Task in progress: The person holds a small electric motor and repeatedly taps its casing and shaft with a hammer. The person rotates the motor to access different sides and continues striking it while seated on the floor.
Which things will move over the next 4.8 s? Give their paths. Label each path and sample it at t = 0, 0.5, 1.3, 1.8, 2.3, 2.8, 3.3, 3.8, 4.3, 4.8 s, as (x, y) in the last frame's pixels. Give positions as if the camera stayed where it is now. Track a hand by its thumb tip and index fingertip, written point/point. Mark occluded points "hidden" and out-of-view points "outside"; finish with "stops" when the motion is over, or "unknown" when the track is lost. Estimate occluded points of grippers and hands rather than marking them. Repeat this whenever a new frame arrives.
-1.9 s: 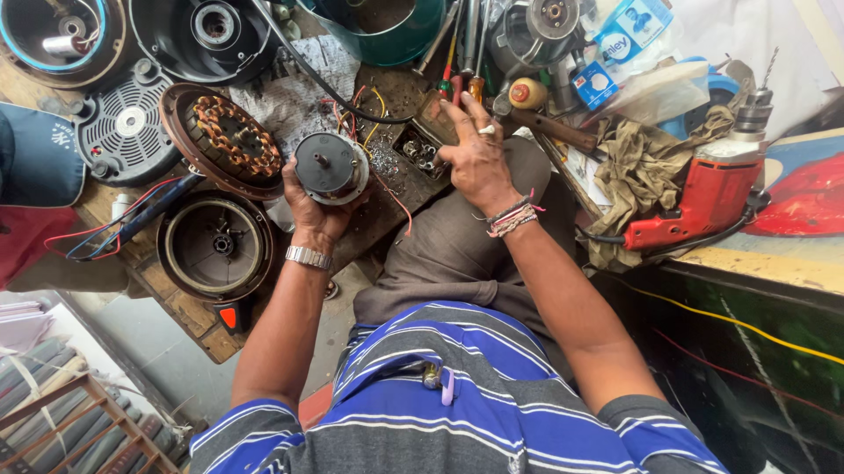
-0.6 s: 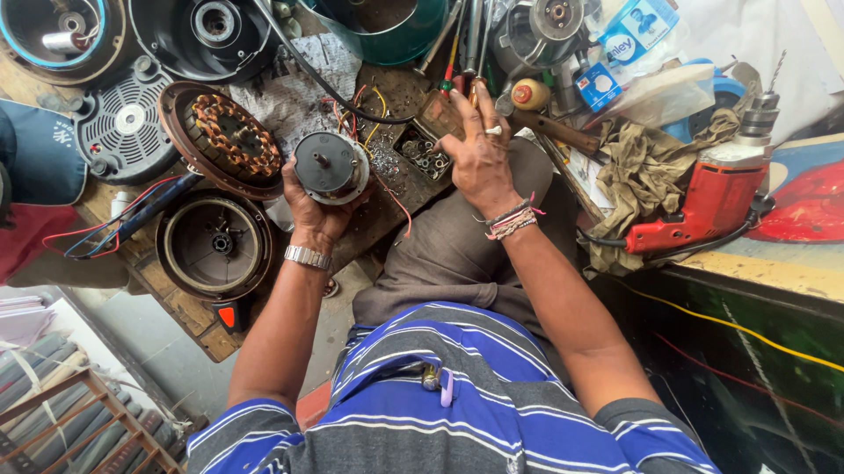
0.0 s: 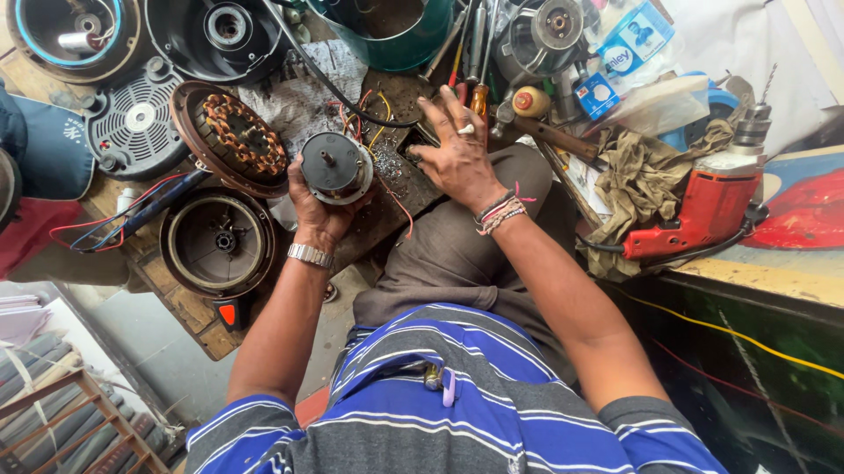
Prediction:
small electric motor with black disc and wires: (335, 167) (335, 167) (332, 167) (330, 167) (332, 167) (332, 168) (332, 168) (333, 166) (349, 164) (358, 169)
small metal washer: hidden hidden hidden hidden hidden hidden hidden hidden (408, 160) (369, 166)
left hand: (293, 159)/(340, 146) (293, 159)/(341, 146) (289, 158)/(338, 144) (287, 158)/(337, 144) (288, 158)/(339, 146) (289, 160)/(338, 147) (288, 159)/(339, 147) (291, 157)/(342, 145) (305, 150)/(341, 140) (315, 147)/(345, 143)
right hand: (421, 167)/(414, 156) (434, 159)/(432, 142) (443, 163)/(437, 171) (442, 155)/(431, 160) (447, 151)/(428, 153) (448, 160)/(439, 166) (435, 159)/(433, 153) (423, 164)/(426, 160) (417, 159)/(420, 151) (376, 169)/(376, 150)

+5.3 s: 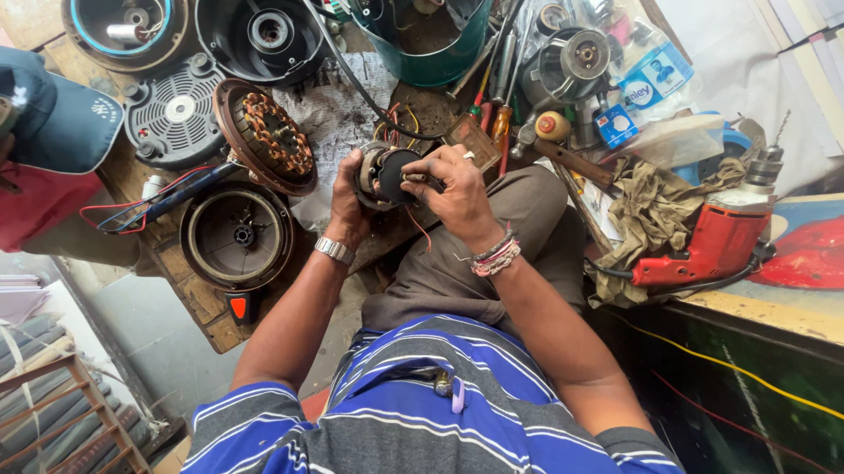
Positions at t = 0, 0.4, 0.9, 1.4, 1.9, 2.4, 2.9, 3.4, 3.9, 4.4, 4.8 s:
right hand: (405, 189)/(407, 170) (477, 158)/(477, 151) (471, 185)/(462, 190) (469, 181)/(467, 186) (468, 150)/(464, 148) (464, 139)/(472, 142) (463, 163)/(459, 174) (467, 167)/(465, 176) (456, 178)/(459, 177) (453, 185)/(454, 180) (452, 175)/(456, 173)

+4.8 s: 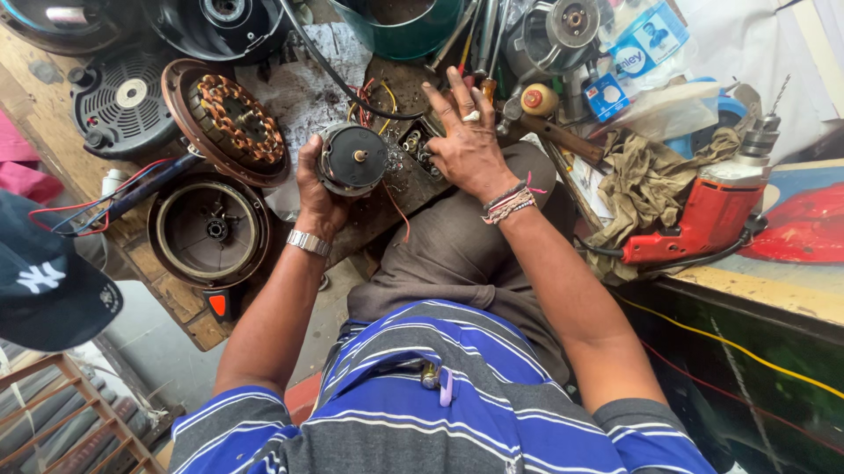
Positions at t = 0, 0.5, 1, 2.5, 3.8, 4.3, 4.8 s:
small metal washer: hidden (439, 147) (383, 146) (368, 154) hidden hidden hidden
right hand: (432, 156)/(436, 154) (440, 150)/(445, 144) (392, 155)/(386, 137) (384, 148)/(381, 136) (419, 145)/(426, 135) (374, 169)/(374, 149) (438, 157)/(443, 135)

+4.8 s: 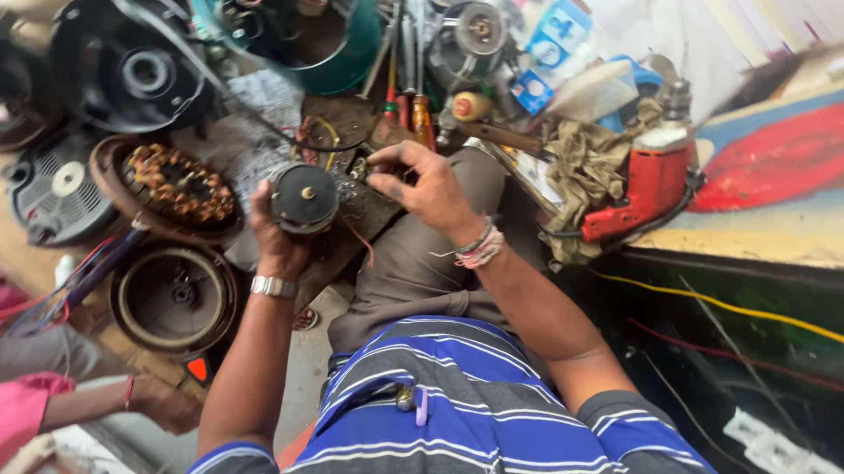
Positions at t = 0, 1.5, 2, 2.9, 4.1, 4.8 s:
small electric motor with black disc and wires: (302, 199) (283, 180) (330, 171) (330, 182) (333, 189) (342, 188)
silver metal motor casing: (471, 43) (452, 45) (464, 109) (354, 201) (360, 202) (349, 188)
left hand: (261, 182)/(296, 174) (224, 167)/(273, 144) (272, 164)/(298, 147) (290, 179)/(327, 156) stops
right hand: (372, 182)/(373, 160) (444, 54)/(473, 1) (475, 156)/(526, 92) (358, 253)/(392, 185) (374, 259)/(382, 188) (408, 189)/(427, 136)

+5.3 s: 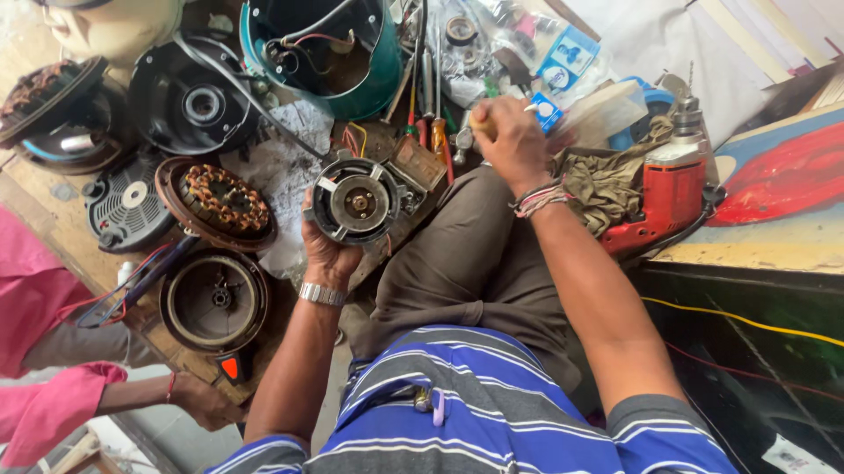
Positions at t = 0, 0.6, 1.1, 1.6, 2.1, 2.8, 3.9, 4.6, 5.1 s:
silver metal motor casing: (356, 201) (354, 197) (353, 185) (366, 192) (370, 196) (383, 203) stops
ball-peen hammer with wooden handle: (480, 144) (496, 150) (472, 152) (417, 235) (391, 227) (428, 252) (385, 291) (375, 279) (378, 252)
small yellowish oil bottle with red cap: (485, 122) (505, 83) stops
left hand: (306, 193)/(336, 177) (305, 191)/(336, 174) (304, 204)/(343, 175) (314, 198)/(341, 182) (315, 196)/(343, 177) (312, 189)/(348, 176) (317, 185)/(346, 175) (323, 186)/(353, 176) (325, 183)/(354, 172)
right hand: (477, 122)/(486, 102) (506, 157)/(511, 142) (496, 159)/(488, 133) (460, 244)/(462, 199) (450, 234)/(443, 190) (475, 258)/(484, 221) (441, 277)/(434, 251) (435, 264)/(433, 231) (439, 245)/(431, 211)

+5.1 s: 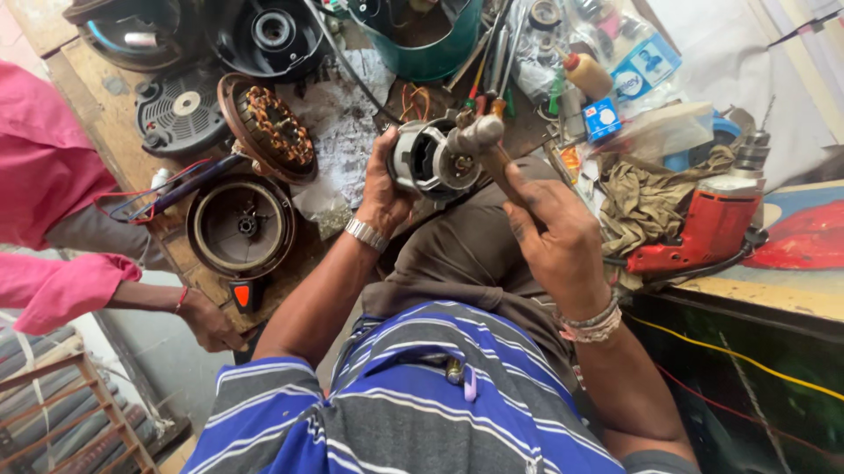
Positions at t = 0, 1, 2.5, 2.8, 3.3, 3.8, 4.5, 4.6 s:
small electric motor with black disc and wires: (429, 158) (430, 162) (409, 141) (411, 140) (377, 129) (410, 127) (426, 143) (427, 143)
silver metal motor casing: (440, 159) (442, 165) (415, 140) (417, 139) (388, 129) (437, 132) (453, 152) (455, 152)
ball-peen hammer with wooden handle: (504, 171) (472, 137) (532, 205) (494, 218) (555, 162) (557, 140) (562, 160) (562, 160)
left hand: (394, 128)/(421, 125) (398, 126)/(421, 118) (364, 121)/(394, 117) (366, 119)/(397, 114) (331, 110)/(361, 98) (410, 119)/(345, 73) (430, 139)/(360, 82) (430, 139)/(362, 81)
right hand: (509, 207)/(516, 169) (484, 181)/(482, 131) (513, 230)/(526, 201) (489, 243)/(494, 217) (558, 189)/(564, 161) (534, 166)/(540, 140) (464, 193)/(509, 120) (460, 194)/(514, 120)

